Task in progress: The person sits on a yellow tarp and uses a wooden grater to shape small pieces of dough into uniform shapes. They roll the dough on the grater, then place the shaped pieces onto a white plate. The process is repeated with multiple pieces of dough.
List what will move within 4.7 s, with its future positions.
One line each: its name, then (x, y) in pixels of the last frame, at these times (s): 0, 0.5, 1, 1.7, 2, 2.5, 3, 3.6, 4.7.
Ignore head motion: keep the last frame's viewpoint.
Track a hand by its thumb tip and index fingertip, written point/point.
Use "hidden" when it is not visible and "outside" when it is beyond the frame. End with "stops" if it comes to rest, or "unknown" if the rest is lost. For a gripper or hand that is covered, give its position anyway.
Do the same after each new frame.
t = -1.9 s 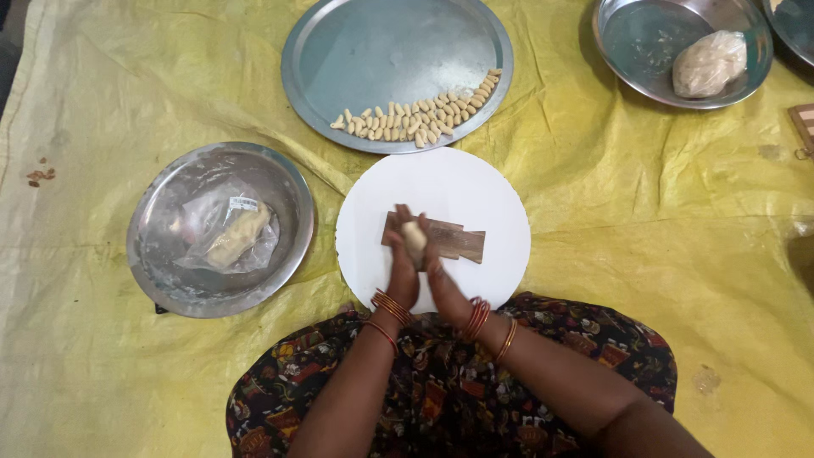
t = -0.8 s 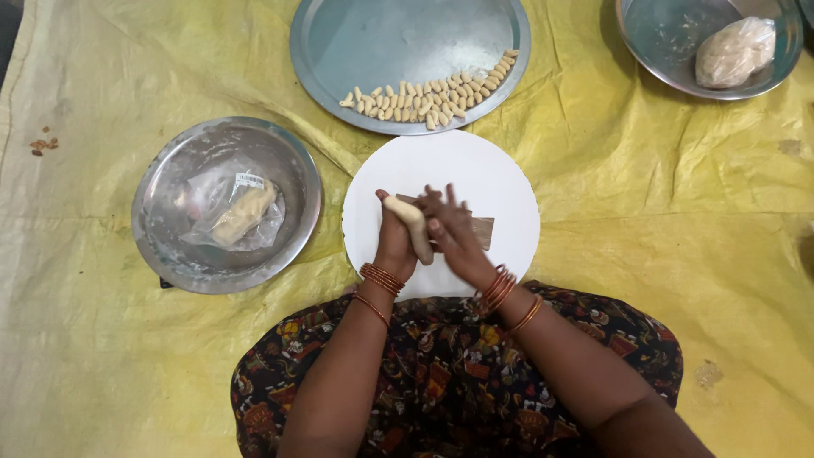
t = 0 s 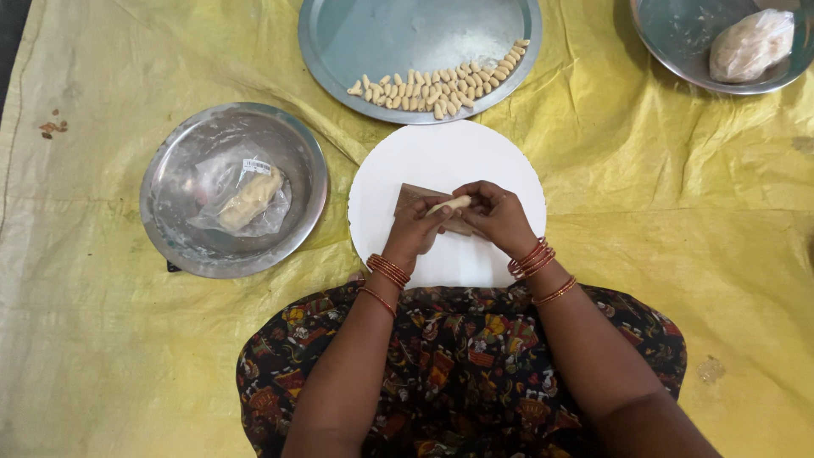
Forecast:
right hand: (460, 212)/(459, 195) (456, 218)/(461, 207) (457, 220)/(460, 210) (457, 218)/(462, 206) (460, 217)/(464, 208) (467, 213)/(460, 196) (456, 220)/(458, 206) (462, 214)/(469, 207) (491, 181)/(488, 176)

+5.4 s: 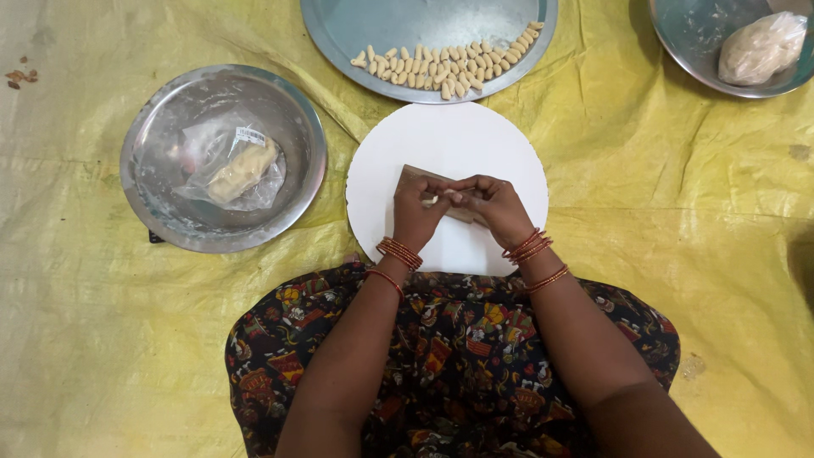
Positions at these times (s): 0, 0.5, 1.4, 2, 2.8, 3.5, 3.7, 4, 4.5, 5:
long dough roll: (435, 198) (439, 205) (456, 184) (461, 195) (435, 202) (485, 197) (459, 206) (435, 214) (445, 182) (435, 199)
left hand: (454, 195)/(444, 191) (449, 211)/(448, 199) (454, 195)/(441, 172) (475, 205)/(473, 163) (418, 188)/(413, 143) (486, 240)/(499, 186) (435, 201)/(424, 153) (406, 187)/(403, 157) (458, 188)/(469, 184) (403, 186)/(415, 152)
right hand: (460, 198)/(455, 190) (508, 172)/(503, 156) (457, 193)/(455, 175) (494, 201)/(483, 158) (453, 268)/(445, 200) (499, 243)/(512, 180) (456, 231)/(448, 176) (433, 227)/(429, 201) (493, 174)/(482, 153) (457, 243)/(451, 187)

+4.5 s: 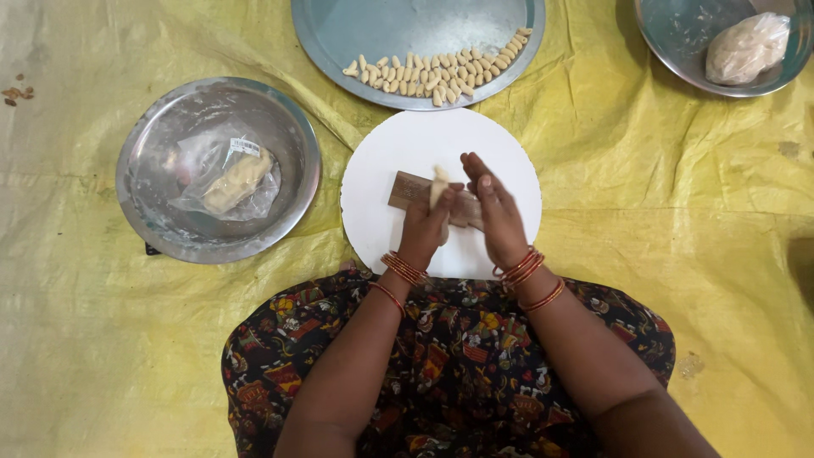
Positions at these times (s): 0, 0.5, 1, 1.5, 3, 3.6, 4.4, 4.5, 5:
long dough roll: (439, 187) (429, 204) (492, 199) (434, 215) (446, 214) (456, 209) (440, 220) (446, 207) (446, 210)
small dough piece: hidden hidden hidden hidden hidden hidden hidden (466, 203) (513, 169)
left hand: (452, 193)/(462, 189) (396, 192)/(408, 158) (483, 258)/(486, 195) (416, 200)/(405, 149) (435, 184)/(464, 205) (456, 209)/(456, 209) (451, 203)/(450, 213) (453, 202)/(455, 203) (465, 212)/(460, 203)
right hand: (485, 179)/(473, 158) (450, 248)/(444, 192) (536, 175)/(508, 130) (452, 262)/(443, 198) (455, 221)/(449, 203) (457, 212)/(464, 201) (453, 215)/(459, 201) (456, 211)/(464, 200) (503, 174)/(505, 164)

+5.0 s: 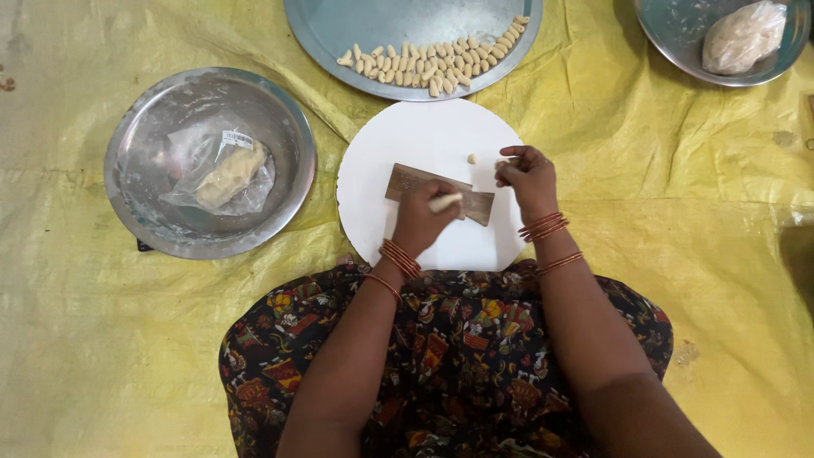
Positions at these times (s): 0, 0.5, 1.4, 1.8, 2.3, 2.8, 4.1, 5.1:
long dough roll: (443, 202) (441, 200) (437, 207) (433, 219) (428, 213) (439, 196) (432, 204) (437, 205)
small dough piece: (510, 160) (482, 170) stops
small dough piece: hidden hidden hidden hidden hidden (463, 192) hidden (481, 167)
left hand: (462, 204)/(457, 196) (447, 195)/(435, 180) (447, 198)/(447, 194) (450, 202)/(451, 205) (441, 194)/(442, 199) (453, 199)/(447, 196) (444, 194)/(429, 173) (455, 198)/(453, 204)
right hand: (500, 165)/(502, 156) (497, 174)/(491, 150) (451, 207)/(453, 188) (453, 211)/(451, 196) (457, 211)/(447, 188) (453, 201)/(457, 191) (480, 190)/(470, 167) (463, 198)/(457, 188)

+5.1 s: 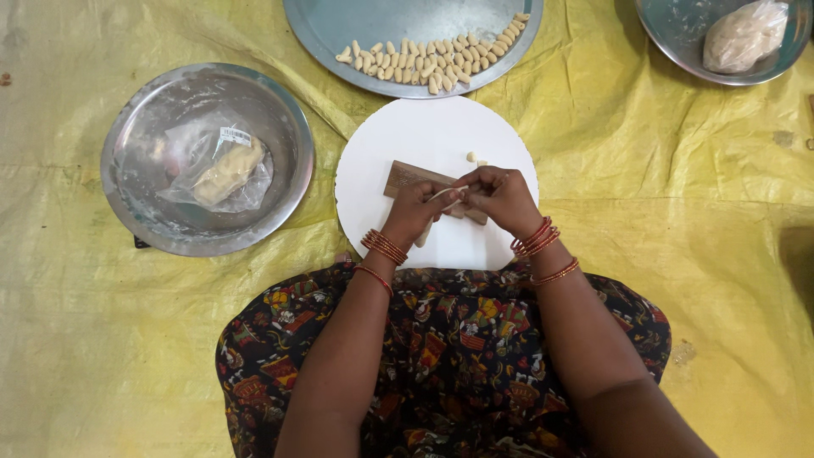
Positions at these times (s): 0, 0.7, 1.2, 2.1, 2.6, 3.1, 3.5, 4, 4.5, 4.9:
long dough roll: (438, 201) (436, 198) (431, 188) (433, 192) (445, 210) (460, 197) (466, 190) (474, 183) (477, 177) (460, 204)
small dough piece: hidden hidden (469, 185) (498, 188) stops
left hand: (456, 194)/(453, 200) (455, 194)/(451, 198) (456, 208)/(456, 205) (436, 179)/(431, 164) (458, 192)/(458, 177) (470, 222)/(452, 213) (461, 214)/(443, 209) (465, 215)/(436, 210) (454, 214)/(432, 197) (471, 236)/(465, 209)
right hand: (464, 194)/(458, 184) (463, 199)/(460, 189) (473, 181)/(468, 180) (509, 160)/(506, 140) (459, 214)/(455, 188) (489, 182)/(481, 176) (506, 172)/(499, 165) (519, 159)/(513, 153) (530, 153)/(525, 147) (471, 197)/(460, 191)

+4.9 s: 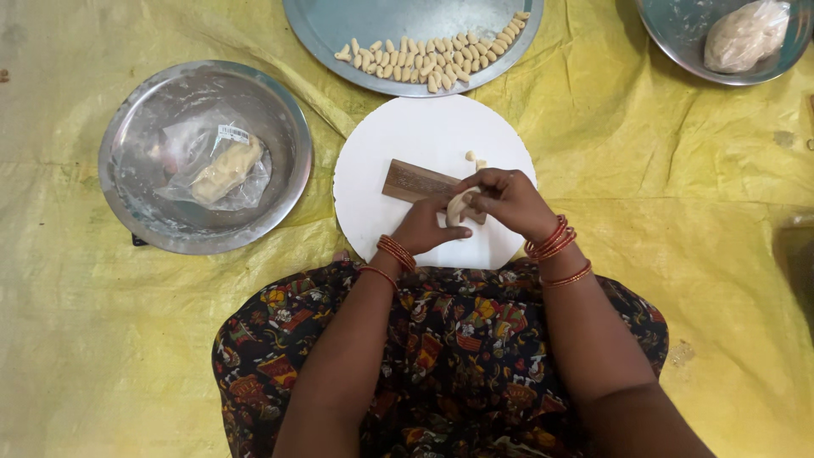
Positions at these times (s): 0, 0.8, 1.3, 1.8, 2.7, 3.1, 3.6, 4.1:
long dough roll: (459, 205) (464, 194) (467, 186) (455, 195) (447, 196) (434, 191) (438, 187) (441, 195)
small dough piece: hidden hidden hidden hidden hidden (473, 188) (523, 158) hidden
left hand: (471, 237)/(465, 209) (468, 207)/(449, 205) (462, 196)/(465, 191) (458, 193)/(462, 191) (461, 200)/(454, 191) (463, 205)/(465, 205) (450, 197)/(444, 178) (450, 188)/(444, 169)
right hand: (470, 197)/(459, 191) (487, 179)/(480, 172) (497, 170)/(491, 161) (468, 192)/(465, 178) (465, 194)/(464, 185) (476, 183)/(471, 184) (524, 157)/(521, 147) (475, 192)/(464, 156)

